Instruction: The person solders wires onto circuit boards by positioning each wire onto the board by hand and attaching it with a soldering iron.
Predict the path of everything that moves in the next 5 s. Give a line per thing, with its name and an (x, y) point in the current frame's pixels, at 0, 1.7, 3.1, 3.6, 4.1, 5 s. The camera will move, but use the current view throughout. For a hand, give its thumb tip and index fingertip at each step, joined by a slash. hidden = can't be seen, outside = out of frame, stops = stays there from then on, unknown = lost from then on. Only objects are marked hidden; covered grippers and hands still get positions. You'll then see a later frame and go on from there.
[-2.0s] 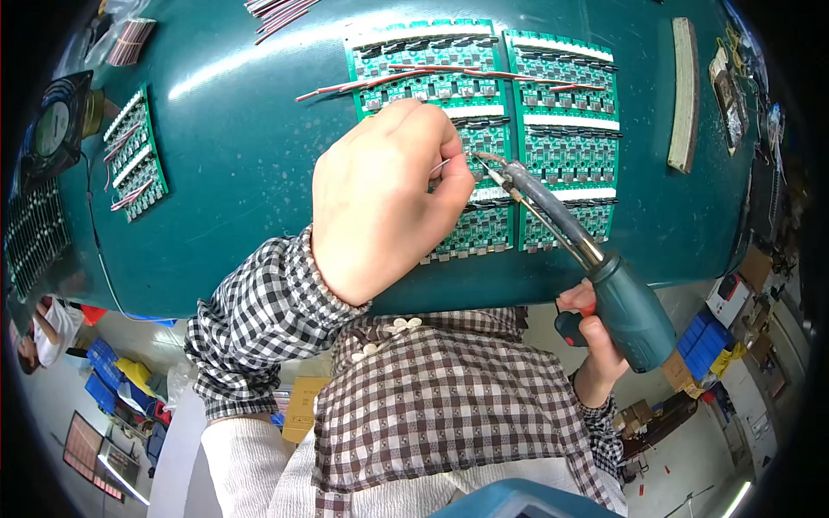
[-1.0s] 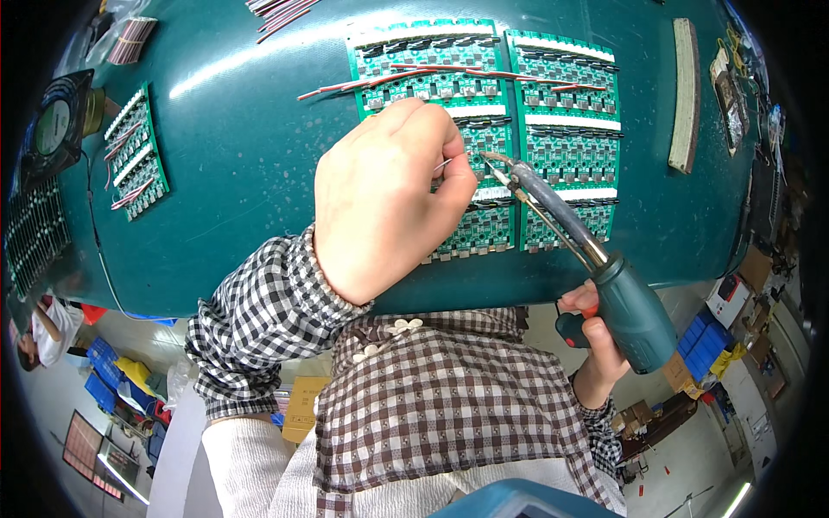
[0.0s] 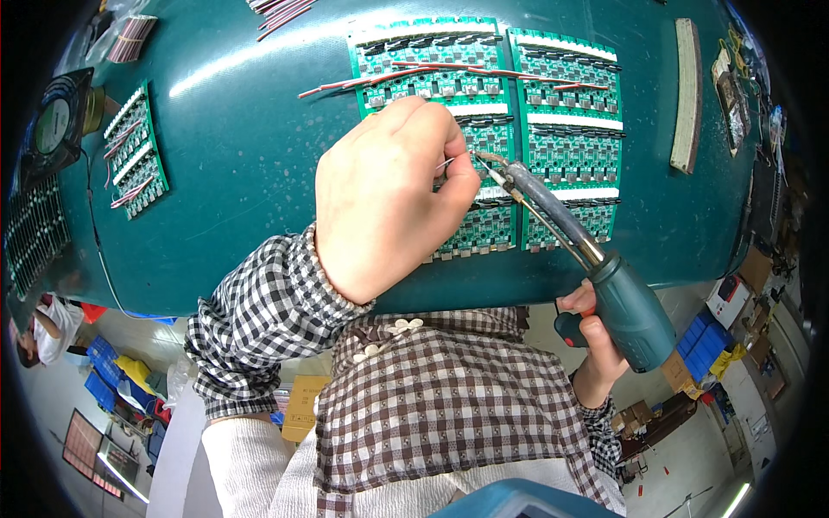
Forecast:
teal soldering gun: (606, 273) (612, 275) (606, 270) (604, 269) (614, 271) (658, 230)
right hand: (570, 322)/(590, 274) (582, 323)/(598, 268) (572, 320)/(603, 259) (569, 319)/(602, 261) (590, 321)/(595, 273) (660, 270)/(625, 234)

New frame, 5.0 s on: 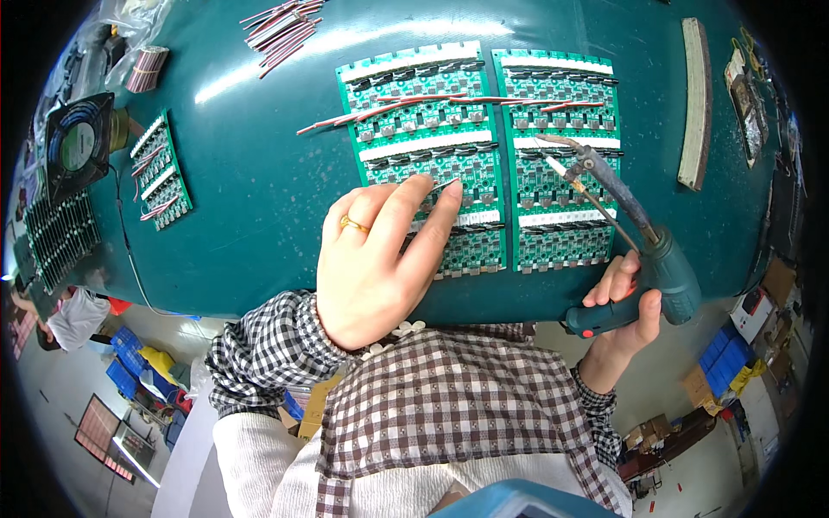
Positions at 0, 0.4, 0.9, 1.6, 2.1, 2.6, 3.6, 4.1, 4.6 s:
teal soldering gun: (659, 253) (658, 254) (671, 246) (682, 226) (676, 232) (633, 267) (658, 228) (663, 240) (666, 265)
short red, white and black wire: hidden hidden hidden hidden hidden hidden (295, 70) (291, 77) (415, 192)
left hand: (412, 238)/(458, 193) (421, 247)/(458, 197) (424, 229)/(458, 187) (431, 197)/(429, 177) (424, 241)/(424, 204) (446, 175)/(468, 161) (289, 77)/(277, 74) (283, 87)/(277, 86) (389, 196)/(394, 181)
right hand: (658, 295)/(626, 256) (656, 297)/(624, 257) (669, 277)/(638, 244) (681, 253)/(652, 225) (672, 273)/(636, 229) (627, 320)/(587, 267) (659, 278)/(625, 237) (659, 292)/(629, 249) (661, 318)/(632, 268)

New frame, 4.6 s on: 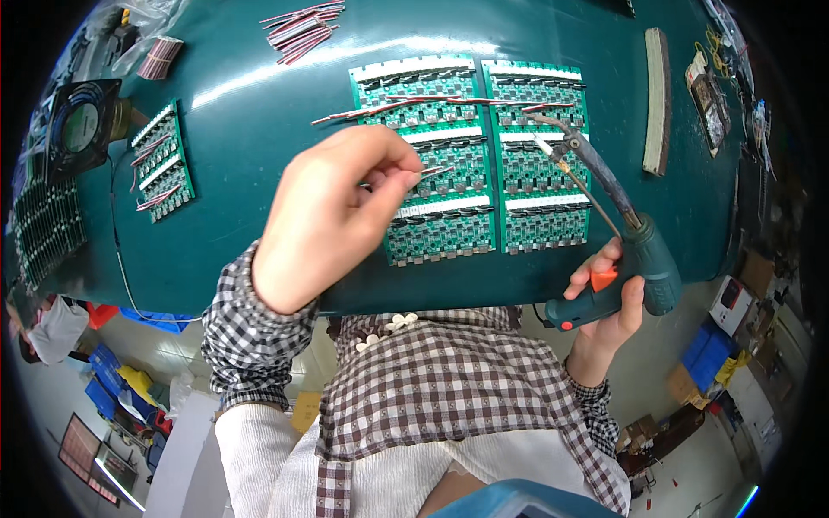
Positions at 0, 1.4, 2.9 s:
teal soldering gun: (640, 237) (610, 258) (597, 259)
short red, white and black wire: (422, 172) (447, 174) hidden
left hand: (399, 175)/(403, 163) (448, 170)/(447, 164) unknown
right hand: (641, 282)/(610, 243) (607, 304)/(594, 260) (587, 309)/(577, 283)

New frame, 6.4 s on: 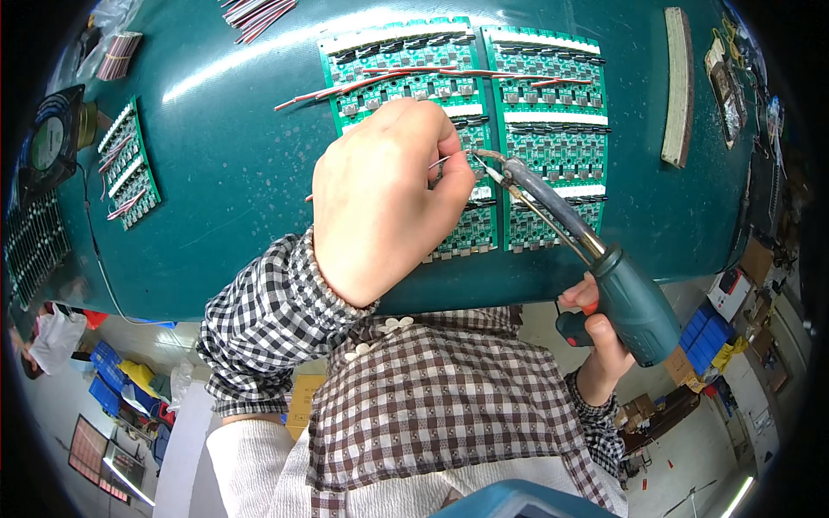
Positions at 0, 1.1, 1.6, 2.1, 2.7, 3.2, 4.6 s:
teal soldering gun: (609, 265) (611, 264) (611, 264) (611, 263) (759, 218) (675, 255) (632, 249)
short red, white and black wire: (440, 161) hidden (439, 161) (438, 158) (401, 157) hidden (438, 157)
right hand: (577, 323)/(604, 261) (590, 318)/(597, 263) (590, 319)/(600, 264) (594, 319)/(599, 262) (747, 227)/(746, 215) (671, 300)/(637, 265) (631, 306)/(611, 259)

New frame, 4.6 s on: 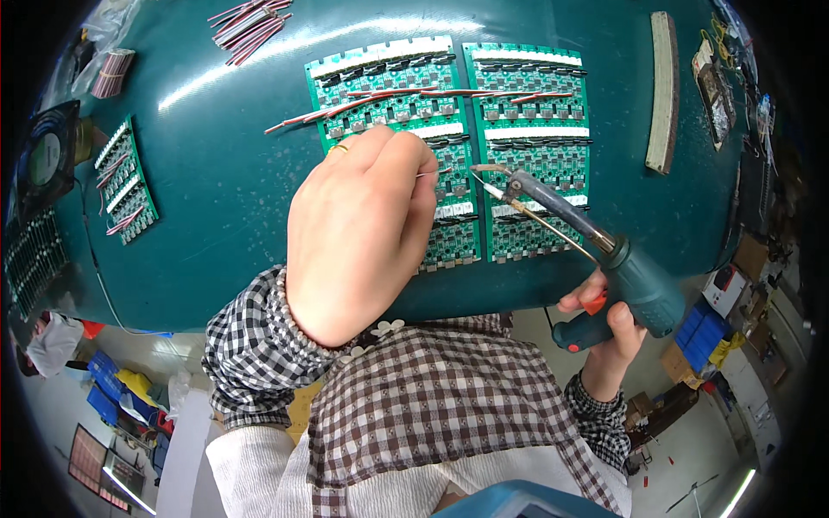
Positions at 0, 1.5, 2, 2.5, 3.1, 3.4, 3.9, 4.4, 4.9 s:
teal soldering gun: (618, 255) (601, 265) (601, 266) (604, 268) (602, 270) stops
right hand: (617, 310)/(598, 264) (582, 322)/(583, 281) (581, 323)/(585, 280) (583, 326)/(586, 281) (583, 324)/(579, 296) (582, 325)/(578, 297) (575, 325)/(585, 283) (571, 326)/(592, 271) (571, 325)/(589, 272)

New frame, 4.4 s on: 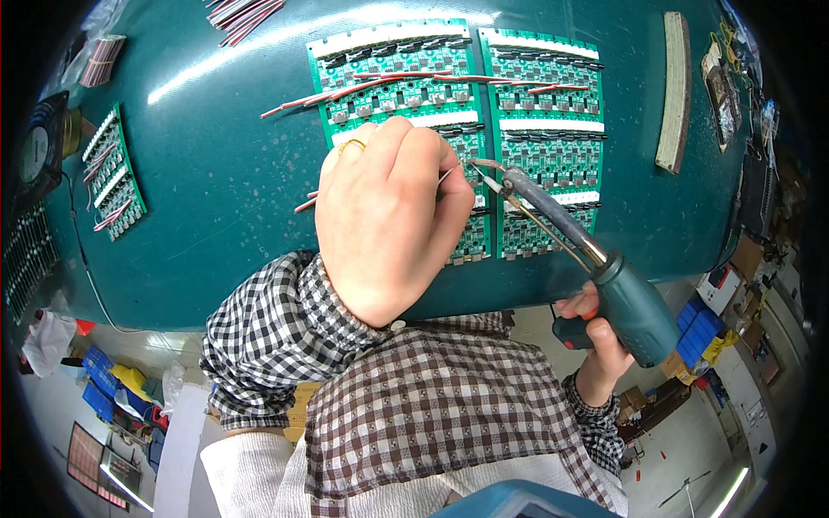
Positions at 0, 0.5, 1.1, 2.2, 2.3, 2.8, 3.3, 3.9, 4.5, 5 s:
teal soldering gun: (607, 269) (605, 270) (604, 270) (657, 223) (663, 212) (667, 200) (666, 201) (660, 239) (653, 250) (641, 240)
short red, white and black wire: hidden hidden (447, 177) (424, 174) (424, 174) hidden hidden hidden hidden hidden
short red, white and black wire: hidden hidden hidden hidden hidden (256, 41) (270, 32) (467, 171) (471, 163) (460, 166)
right hand: (579, 325)/(599, 269) (578, 324)/(596, 270) (589, 325)/(590, 273) (660, 266)/(626, 236) (668, 256)/(633, 226) (669, 232)/(639, 208) (668, 229)/(638, 207) (663, 283)/(633, 246) (649, 295)/(630, 254) (645, 283)/(616, 254)

